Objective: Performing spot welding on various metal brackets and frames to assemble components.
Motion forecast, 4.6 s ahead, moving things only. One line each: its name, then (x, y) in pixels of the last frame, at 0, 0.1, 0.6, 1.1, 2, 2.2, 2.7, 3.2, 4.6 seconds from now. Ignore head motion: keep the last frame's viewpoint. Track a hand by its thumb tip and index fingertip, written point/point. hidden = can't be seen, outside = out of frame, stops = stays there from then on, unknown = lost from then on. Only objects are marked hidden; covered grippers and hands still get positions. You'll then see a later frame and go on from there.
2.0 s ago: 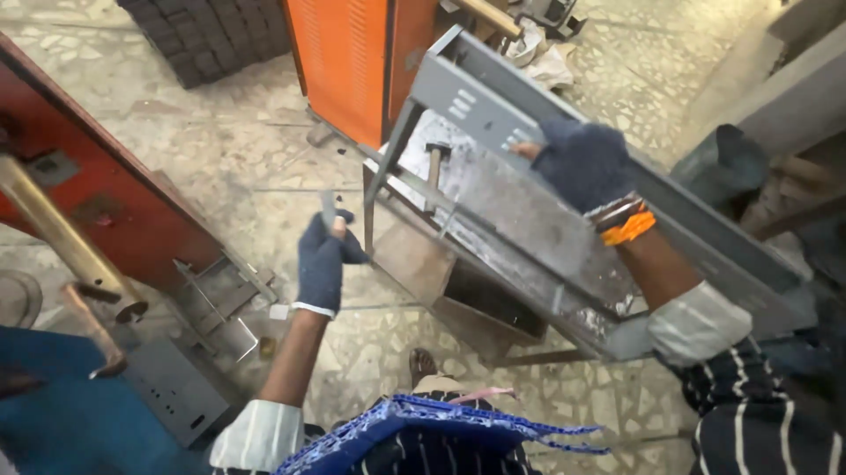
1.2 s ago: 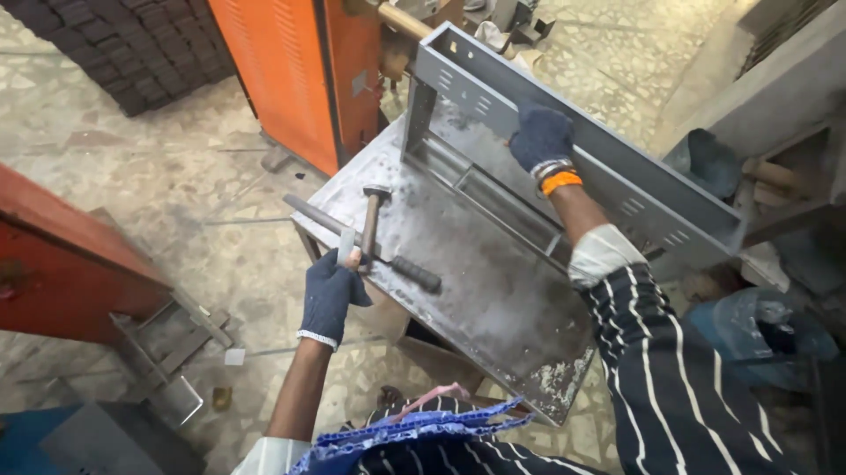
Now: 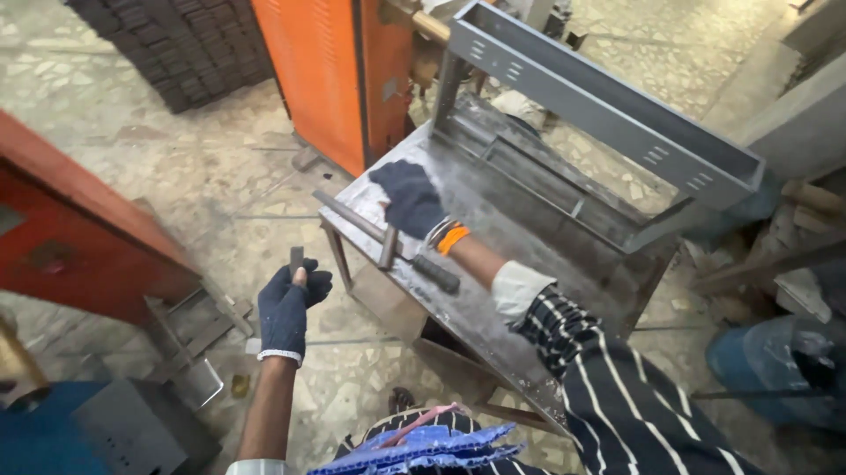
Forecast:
small flat metal strip: (297, 261) (271, 277) (108, 442) outside outside (191, 457) (150, 451) outside outside
left hand: (301, 268)/(315, 263) (278, 286)/(291, 283) (108, 453)/(125, 446) outside outside (200, 466)/(198, 461) (165, 462)/(189, 456) outside outside/(155, 473)
right hand: (381, 196)/(372, 176) (343, 222)/(334, 201) (182, 418)/(169, 401) outside outside (212, 448)/(218, 449) (245, 382)/(225, 380) (182, 474)/(164, 456) (51, 447)/(17, 427)

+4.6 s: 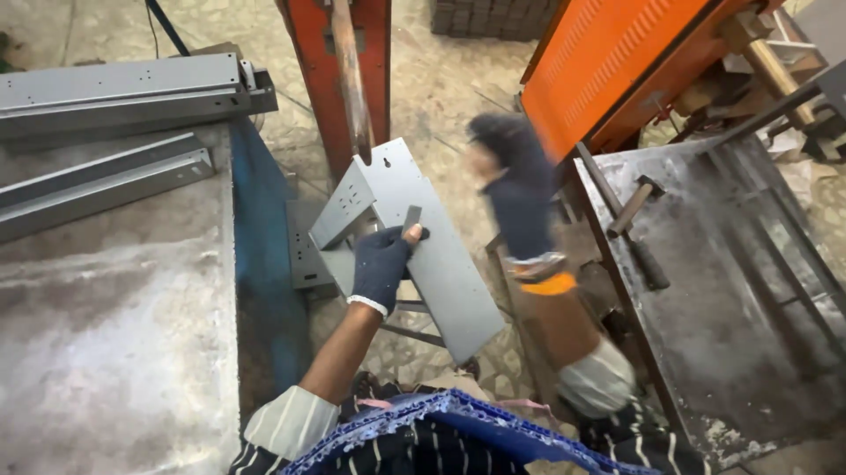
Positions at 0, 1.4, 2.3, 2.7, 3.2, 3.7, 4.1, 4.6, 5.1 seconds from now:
grey slotted metal frame: (416, 257) (410, 249) (413, 248) (407, 232) (411, 237) (405, 244) (408, 244) (406, 247) (401, 250)
small flat metal strip: (411, 220) (405, 212) (405, 215) (387, 240) (353, 218) (337, 176) (349, 167) (363, 163) (363, 161)
left hand: (419, 228)/(424, 237) (412, 220)/(416, 225) (409, 222)/(419, 234) (385, 230)/(398, 242) (348, 215)/(361, 216) (341, 181)/(341, 163) (357, 164)/(359, 144) (374, 164)/(369, 149) (374, 164)/(371, 148)
right hand: (474, 158)/(481, 130) (486, 210)/(487, 185) (437, 188)/(438, 156) (394, 201)/(400, 162) (390, 224)/(396, 148) (392, 227)/(392, 149) (383, 218)/(390, 148) stops

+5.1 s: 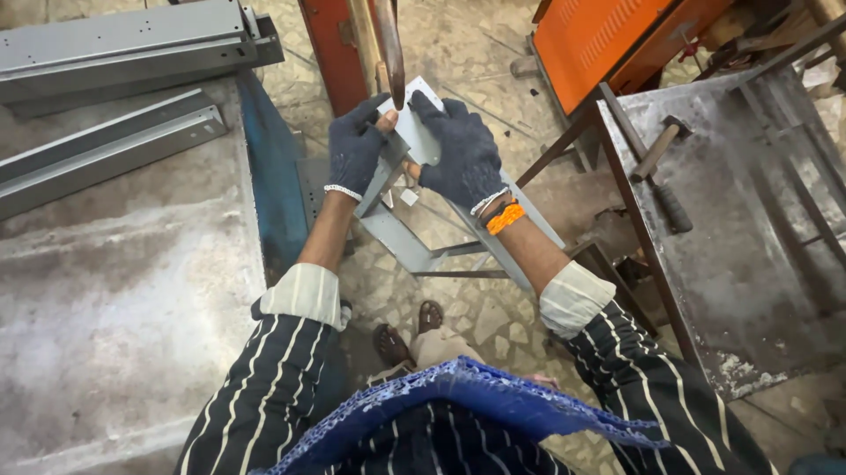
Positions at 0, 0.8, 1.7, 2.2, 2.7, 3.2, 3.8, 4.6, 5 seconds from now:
small flat metal strip: (382, 112) (372, 129) (381, 127) (378, 123) (371, 120) (372, 118) (377, 121) stops
left hand: (394, 115)/(389, 98) (401, 129)/(390, 103) (414, 128)/(401, 102) (390, 118)/(390, 98) (384, 118)/(374, 95) (383, 117)/(371, 97) (385, 120)/(374, 101) (389, 122)/(385, 104) (391, 116)/(380, 106)

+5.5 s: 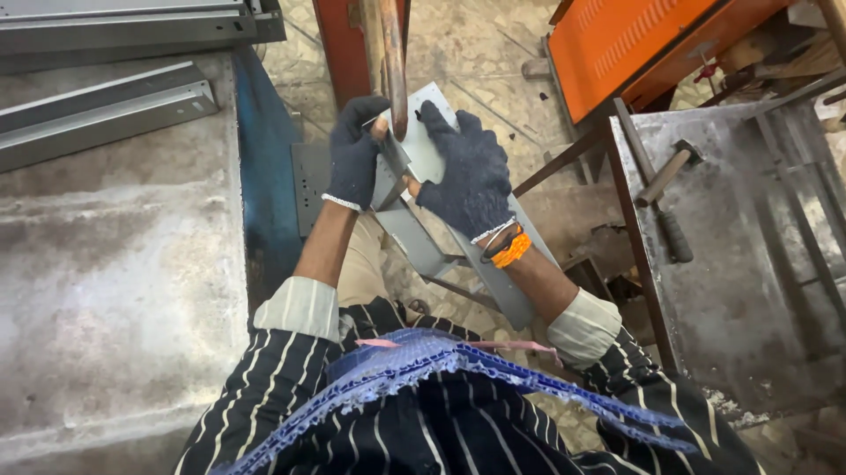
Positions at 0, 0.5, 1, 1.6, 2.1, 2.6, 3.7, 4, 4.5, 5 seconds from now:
grey slotted metal frame: (439, 218) (437, 217) (440, 219) (443, 225) (444, 221) (447, 220) (449, 218) (450, 222) (441, 209) (452, 197)
left hand: (385, 119)/(383, 106) (385, 117)/(386, 108) (387, 120)/(382, 113) (406, 174)/(389, 113) (416, 146)/(385, 111) (423, 147)/(388, 116) (430, 156)/(392, 122) (423, 164)/(391, 128) (417, 138)/(380, 105) (413, 173)/(379, 115)
right hand: (410, 183)/(428, 105) (408, 182)/(427, 106) (409, 184)/(428, 108) (414, 194)/(432, 111) (420, 204)/(429, 113) (422, 196)/(431, 111) (425, 200)/(436, 114) (425, 201)/(436, 121) (409, 181)/(427, 100) (425, 185)/(419, 107)

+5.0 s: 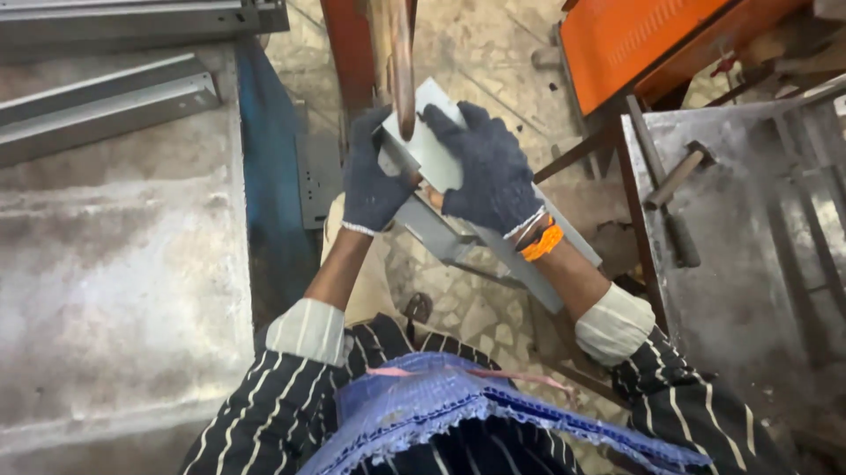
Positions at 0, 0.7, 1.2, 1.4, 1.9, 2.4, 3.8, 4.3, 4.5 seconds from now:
grey slotted metal frame: (460, 205) (476, 196) (493, 182) (487, 183) (450, 215) (437, 219) (488, 233) (486, 188) (478, 193)
small flat metal strip: hidden hidden hidden hidden hidden hidden (349, 188) (359, 139) (374, 122)
left hand: (419, 177)/(386, 117) (426, 172)/(387, 124) (442, 179)/(403, 144) (438, 176)/(389, 133) (432, 182)/(398, 124) (428, 186)/(403, 125) (341, 198)/(338, 185) (371, 165)/(364, 146) (406, 169)/(382, 133)
right hand: (432, 192)/(428, 110) (443, 195)/(430, 114) (461, 192)/(431, 117) (457, 190)/(430, 113) (439, 208)/(445, 121) (426, 205)/(468, 115) (467, 220)/(461, 146) (444, 171)/(439, 101) (438, 177)/(434, 106)

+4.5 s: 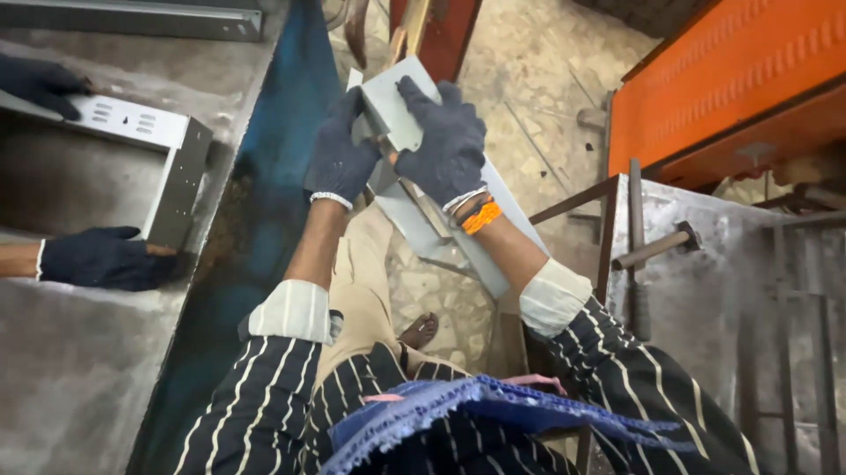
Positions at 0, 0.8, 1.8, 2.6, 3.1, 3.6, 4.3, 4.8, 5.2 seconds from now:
grey slotted metal frame: (430, 185) (426, 198) (410, 191) (438, 220) (341, 201) (322, 164) (319, 208) (273, 224) (284, 164)
small flat metal strip: (354, 82) hidden (300, 107) (339, 122) (411, 159) (335, 132) (239, 98) (288, 133) (293, 75)
left hand: (373, 139)/(358, 96) (370, 135)/(359, 102) (306, 109)/(273, 83) (331, 127)/(344, 144) (405, 175)/(393, 184) (396, 193)/(398, 183) (226, 101)/(223, 123) (282, 139)/(287, 167) (289, 80)/(297, 113)
right hand: (393, 153)/(406, 80) (385, 158)/(405, 84) (382, 163)/(399, 91) (509, 287)/(642, 179) (473, 247)/(503, 214) (389, 230)/(401, 218) (390, 251)/(412, 247) (362, 215)/(373, 190) (321, 186)/(402, 119)

